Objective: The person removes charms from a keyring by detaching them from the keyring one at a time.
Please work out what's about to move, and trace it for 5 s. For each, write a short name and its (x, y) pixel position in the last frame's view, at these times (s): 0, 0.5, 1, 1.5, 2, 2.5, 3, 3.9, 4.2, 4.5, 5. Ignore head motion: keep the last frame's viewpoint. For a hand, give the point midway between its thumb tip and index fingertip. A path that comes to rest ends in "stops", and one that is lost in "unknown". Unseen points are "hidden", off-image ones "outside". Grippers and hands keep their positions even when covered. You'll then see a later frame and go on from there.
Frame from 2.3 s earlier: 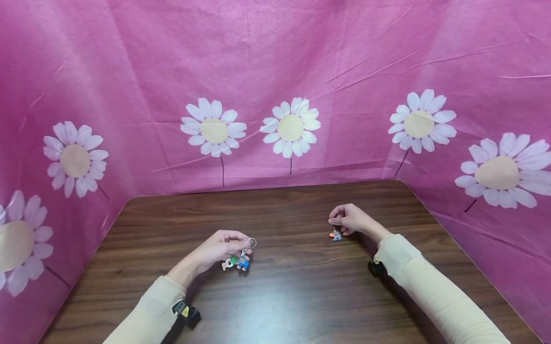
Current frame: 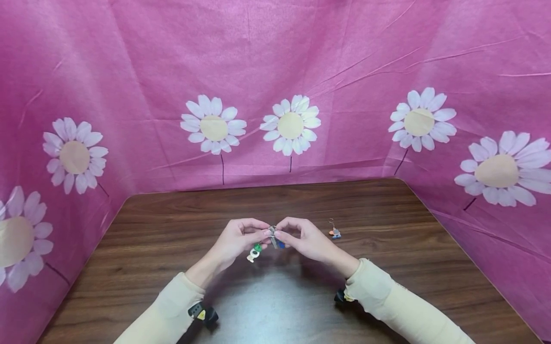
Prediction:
blue figure charm: (281, 244) hidden hidden hidden hidden (271, 247) (283, 248) (283, 246) (286, 249) (288, 252) (286, 255)
green and white charm: (254, 253) (254, 254) (271, 250) (267, 250) (266, 247) (265, 244) (265, 241) (264, 246) (264, 248) (265, 251) (266, 252)
right hand: (279, 238) (280, 234) (280, 235) (278, 233) (274, 244) (275, 244) (278, 244) (279, 242) (279, 244) (279, 247) (278, 250)

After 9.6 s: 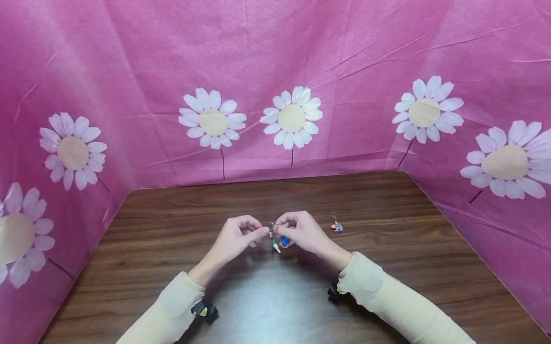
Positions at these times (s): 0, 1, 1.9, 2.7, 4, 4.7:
silver key on keyring: (272, 231) (272, 233) (269, 239) (273, 235) (267, 242) (239, 247)
blue figure charm: (285, 241) (285, 237) (287, 249) (287, 239) (293, 238) (338, 227)
green and white charm: (275, 245) (274, 245) (270, 254) (275, 245) (275, 250) (254, 259)
left hand: (272, 233) (277, 236) (272, 239) (277, 237) (274, 240) (245, 241)
right hand: (278, 232) (279, 229) (278, 241) (281, 230) (287, 230) (338, 214)

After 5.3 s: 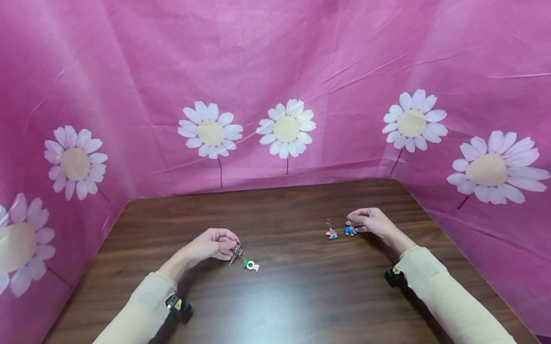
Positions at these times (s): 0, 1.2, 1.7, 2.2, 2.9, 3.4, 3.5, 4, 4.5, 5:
silver key on keyring: (235, 253) (242, 252) (242, 250) (251, 242) (268, 235) (260, 239) stops
green and white charm: (251, 266) (251, 265) (251, 263) (255, 260) (269, 250) (280, 243) (281, 240) (284, 243) (286, 246) (280, 246)
left hand: (241, 246) (244, 245) (245, 244) (253, 238) (270, 225) (266, 230) (266, 232) (265, 236) (267, 240) (267, 233)
right hand: (355, 219) (354, 221) (354, 219) (335, 211) (273, 251) (276, 251) (277, 247) (275, 246) (276, 244) (276, 239)

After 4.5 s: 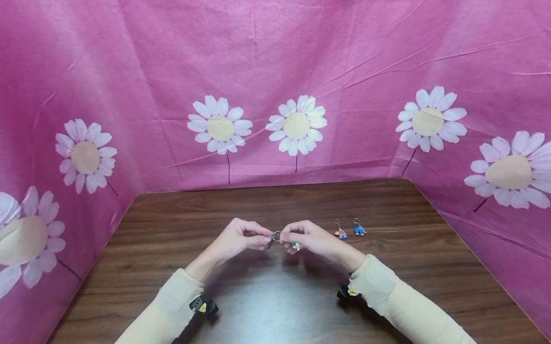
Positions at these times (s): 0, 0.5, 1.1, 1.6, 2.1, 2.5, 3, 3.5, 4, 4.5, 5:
right hand: (285, 243) (285, 239) (283, 235) (283, 233) (284, 235) (284, 236) (284, 241) (286, 230) stops

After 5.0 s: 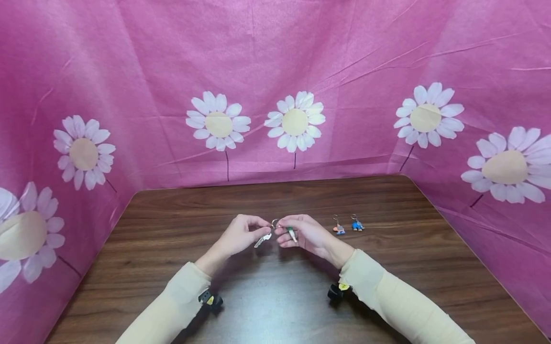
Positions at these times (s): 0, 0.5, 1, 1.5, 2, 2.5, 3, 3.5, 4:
silver key on keyring: (265, 236) (264, 230) (265, 228) (267, 228) (269, 232) (270, 230) (271, 227) (278, 246) (275, 240)
left hand: (276, 231) (270, 221) (275, 226) (272, 223) (274, 232) (275, 226) (275, 228) (284, 249) (281, 243)
right hand: (283, 227) (281, 230) (282, 230) (280, 237) (284, 239) (287, 232) (287, 230) (287, 230) (292, 225)

